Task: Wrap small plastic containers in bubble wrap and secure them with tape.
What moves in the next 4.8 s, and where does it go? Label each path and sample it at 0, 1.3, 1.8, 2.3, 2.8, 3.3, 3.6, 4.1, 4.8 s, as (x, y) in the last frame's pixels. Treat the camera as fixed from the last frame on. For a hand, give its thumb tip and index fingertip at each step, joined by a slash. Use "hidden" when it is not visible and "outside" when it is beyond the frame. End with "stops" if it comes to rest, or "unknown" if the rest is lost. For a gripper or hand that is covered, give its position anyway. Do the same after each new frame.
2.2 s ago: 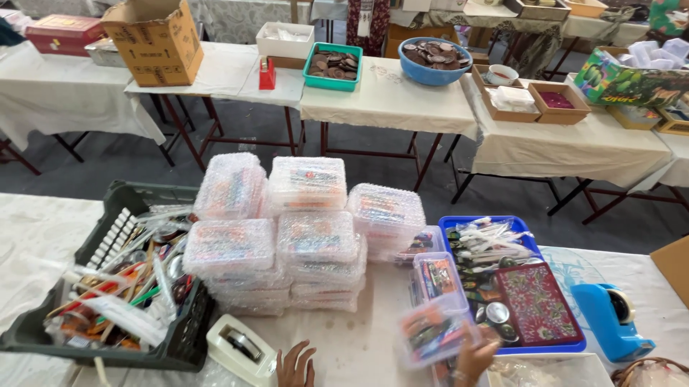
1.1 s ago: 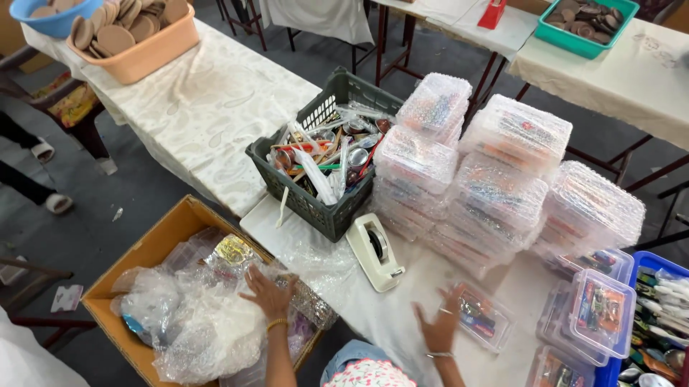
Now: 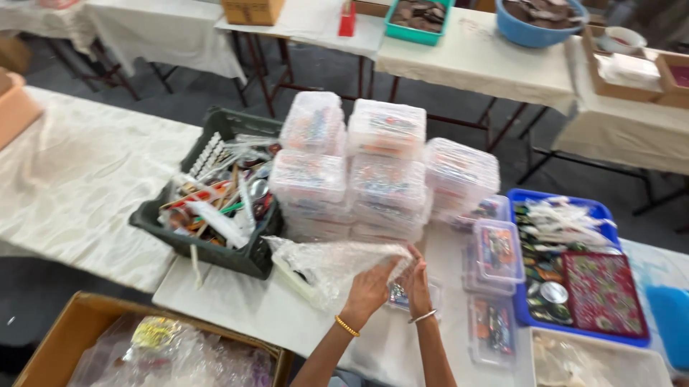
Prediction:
sheet of bubble wrap: (336, 267) (397, 268) (373, 268) (394, 260) (391, 285) (411, 288) (404, 292) (395, 293) (388, 293)
white tape dispenser: (296, 277) (296, 277) (296, 277) (296, 277) (296, 277) (296, 277) (296, 277) (310, 278) (294, 284)
left hand: (387, 280)/(398, 253) (365, 266)/(367, 260) (383, 255)/(386, 250) (402, 284)/(372, 256) (367, 309)/(374, 290) (356, 305)/(362, 296) (356, 302)/(356, 294) (322, 304)/(335, 293) (316, 312)/(315, 304)
right hand: (424, 263)/(409, 246) (439, 281)/(445, 283) (407, 318)/(457, 285) (435, 286)/(425, 281) (420, 306)/(440, 281) (478, 292)/(477, 298) (458, 300)/(478, 306) (437, 298)/(453, 297) (432, 301)/(459, 297)

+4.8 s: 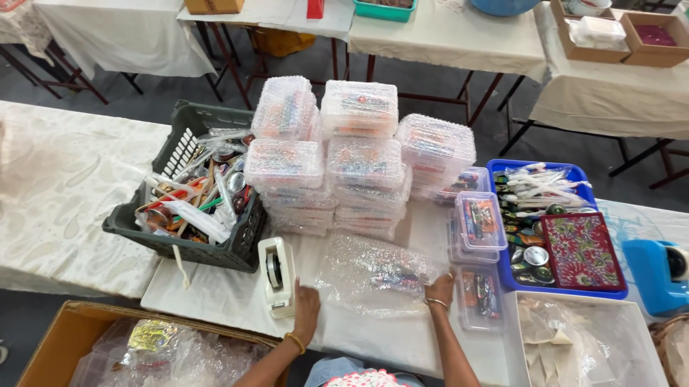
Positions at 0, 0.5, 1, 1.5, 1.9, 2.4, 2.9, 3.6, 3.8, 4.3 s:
small clear plastic container with colorful contents: (396, 275) (396, 275) (396, 275) (393, 270) (403, 274) (452, 268) (470, 257) (402, 265) (397, 274) (415, 265)
sheet of bubble wrap: (375, 275) (382, 287) (371, 290) (370, 303) (364, 297) (360, 291) (357, 288) (371, 293) (367, 301) (369, 294)
left hand: (304, 302)/(303, 294) (351, 305)/(340, 284) (395, 299)/(386, 260) (396, 293)/(373, 254) (393, 287)/(376, 254) (400, 279)/(378, 253) (405, 280)/(396, 255) (410, 291)/(403, 264) (374, 285)/(375, 267) (377, 281)/(368, 256)
right hand: (419, 279)/(445, 272) (417, 239)/(438, 229) (427, 270)/(429, 273) (457, 273)/(433, 277) (428, 286)/(419, 285) (453, 267)/(476, 264) (503, 270)/(501, 266) (430, 268)/(414, 270) (424, 271)/(411, 273) (441, 271)/(434, 271)

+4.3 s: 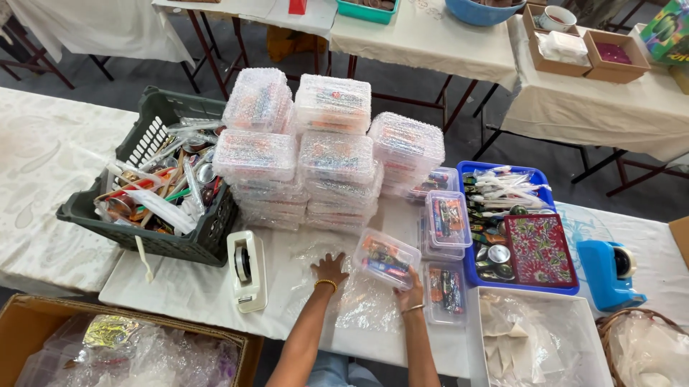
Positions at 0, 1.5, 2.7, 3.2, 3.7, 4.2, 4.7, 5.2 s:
small clear plastic container with colorful contents: (386, 259) (343, 262) (345, 261) (343, 264) (343, 262) (351, 260) (357, 263) (361, 264)
sheet of bubble wrap: (342, 288) (343, 273) (345, 272) (348, 273) (340, 273) (341, 274) (344, 274) (346, 279)
left hand: (350, 275)/(343, 251) (320, 302)/(302, 267) (300, 293)/(289, 282) (325, 274)/(301, 256) (337, 285)/(324, 243) (346, 263)/(322, 239) (350, 278)/(343, 237) (348, 305)/(320, 262)
right hand: (412, 266)/(406, 266) (346, 284)/(366, 255) (398, 284)/(404, 271) (374, 265)/(377, 256) (388, 248)/(374, 223) (379, 232)/(387, 240) (379, 249)/(390, 244) (350, 291)/(375, 261)

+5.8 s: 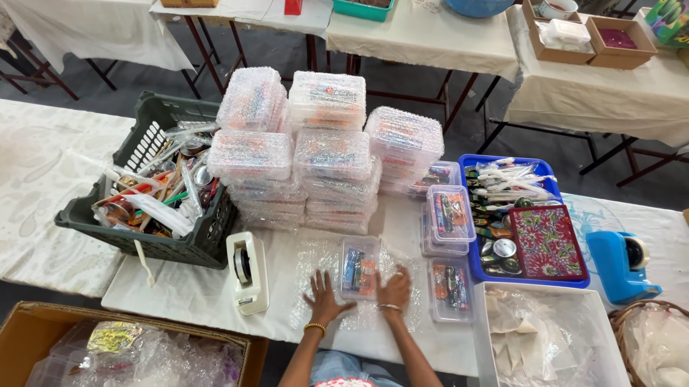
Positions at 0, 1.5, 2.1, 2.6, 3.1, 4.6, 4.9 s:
left hand: (357, 309)/(325, 271) (358, 301)/(342, 269) (335, 270)/(331, 259) (364, 284)/(358, 254) (368, 288)/(364, 253) (370, 290)/(367, 258) (367, 294)/(366, 246)
right hand: (374, 272)/(398, 272) (376, 271)/(381, 262) (356, 289)/(362, 258) (364, 279)/(363, 254) (373, 237)/(379, 234) (374, 253)/(387, 258) (371, 262)/(379, 260)

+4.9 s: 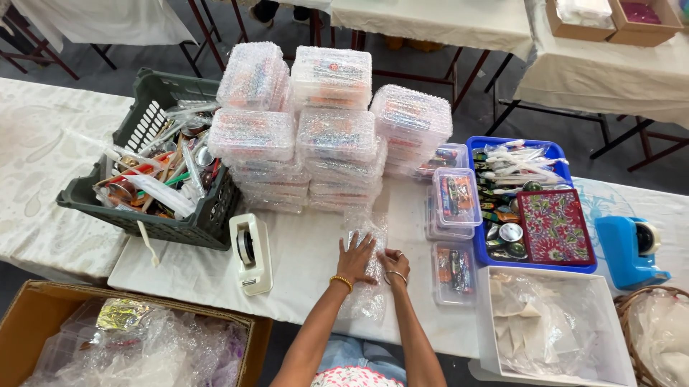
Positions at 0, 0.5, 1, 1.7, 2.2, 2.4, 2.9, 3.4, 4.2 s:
sheet of bubble wrap: (365, 266) (363, 264) (364, 259) (362, 251) (364, 251) (363, 250) (365, 249) (366, 251) (358, 255)
white tape dispenser: (250, 254) (250, 254) (247, 257) (252, 242) (259, 241) (259, 241) (260, 232) stops
left hand: (374, 286)/(374, 237) (376, 287)/(376, 230) (376, 289)/(375, 233) (374, 282)/(374, 230) (376, 285)/(374, 230) (375, 286)/(374, 231) (379, 283)/(375, 229) (383, 281)/(379, 228) (370, 274)/(370, 218)
right hand: (378, 252)/(387, 251) (377, 248)/(384, 245) (246, 271)/(287, 237) (267, 274)/(273, 235) (267, 253)/(275, 256) (267, 248)/(274, 255) (284, 262)/(292, 269) (292, 269)/(302, 269) (385, 232)/(390, 240)

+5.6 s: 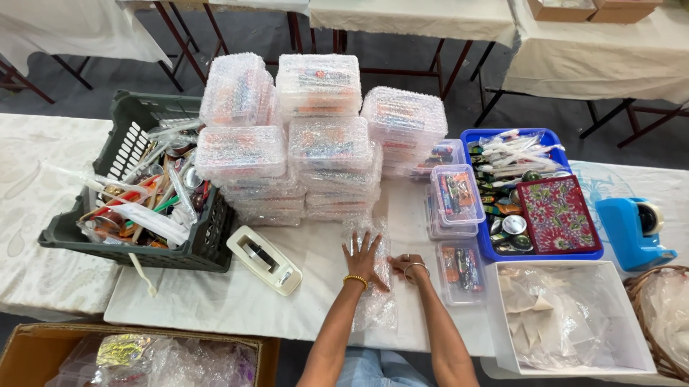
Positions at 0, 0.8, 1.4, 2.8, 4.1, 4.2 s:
left hand: (385, 294)/(379, 234) (385, 294)/(379, 235) (389, 288)/(381, 235) (388, 284)/(374, 240) (387, 291)/(381, 250) (387, 291)/(381, 250)
right hand: (387, 258)/(393, 267) (401, 266)/(392, 258) (280, 258)/(290, 258) (324, 247)/(322, 252) (383, 272)/(399, 273) (383, 272)/(402, 276)

